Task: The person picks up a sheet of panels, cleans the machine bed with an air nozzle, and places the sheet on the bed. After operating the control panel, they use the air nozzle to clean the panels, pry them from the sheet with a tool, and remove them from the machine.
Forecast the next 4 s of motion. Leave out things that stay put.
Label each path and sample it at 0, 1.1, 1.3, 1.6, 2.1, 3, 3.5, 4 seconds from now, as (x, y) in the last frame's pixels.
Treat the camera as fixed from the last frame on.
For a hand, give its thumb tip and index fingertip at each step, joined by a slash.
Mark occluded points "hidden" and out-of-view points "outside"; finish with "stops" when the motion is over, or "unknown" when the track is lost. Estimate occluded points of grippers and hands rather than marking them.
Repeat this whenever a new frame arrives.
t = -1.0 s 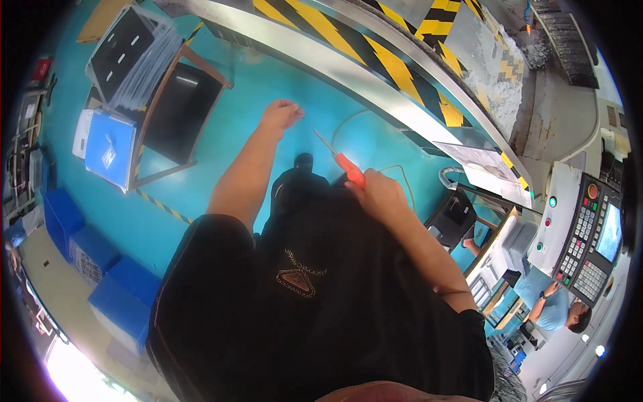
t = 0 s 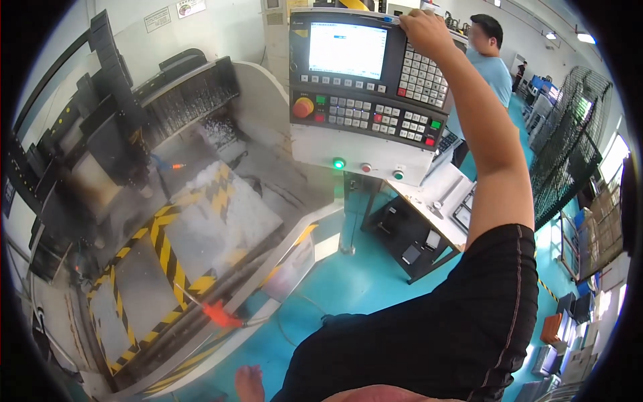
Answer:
small blue and silver tool: (393, 20) (289, 340) (300, 312) (282, 338) (274, 330) (296, 321) (429, 27) hidden
left hand: (244, 364)/(246, 366) (286, 346)/(280, 341) (253, 350)/(249, 344) (270, 345)/(272, 340) (266, 343)/(263, 338) (293, 324)/(291, 317) (293, 330)/(291, 318) (222, 348)/(228, 341)
right hand: (407, 24)/(409, 17) (294, 345)/(296, 339) (300, 326)/(307, 321) (283, 344)/(289, 339) (280, 338)/(283, 331) (301, 333)/(301, 325) (435, 24)/(437, 19) (408, 87)/(405, 75)

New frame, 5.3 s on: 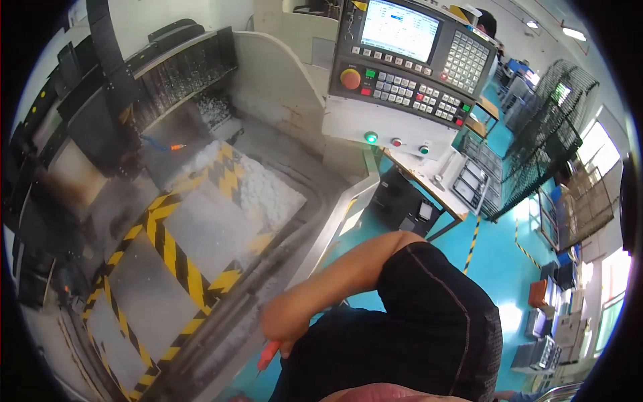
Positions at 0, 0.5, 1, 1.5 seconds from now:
orange air nozzle gun: (269, 352) (285, 269) (312, 262) (312, 262)
left hand: (250, 398)/(245, 391) (307, 329)/(303, 325) (343, 287)/(336, 281) (341, 276)/(334, 269)
right hand: (292, 354)/(292, 335) (299, 289)/(291, 272) (342, 282)/(340, 283) (345, 260)/(343, 263)

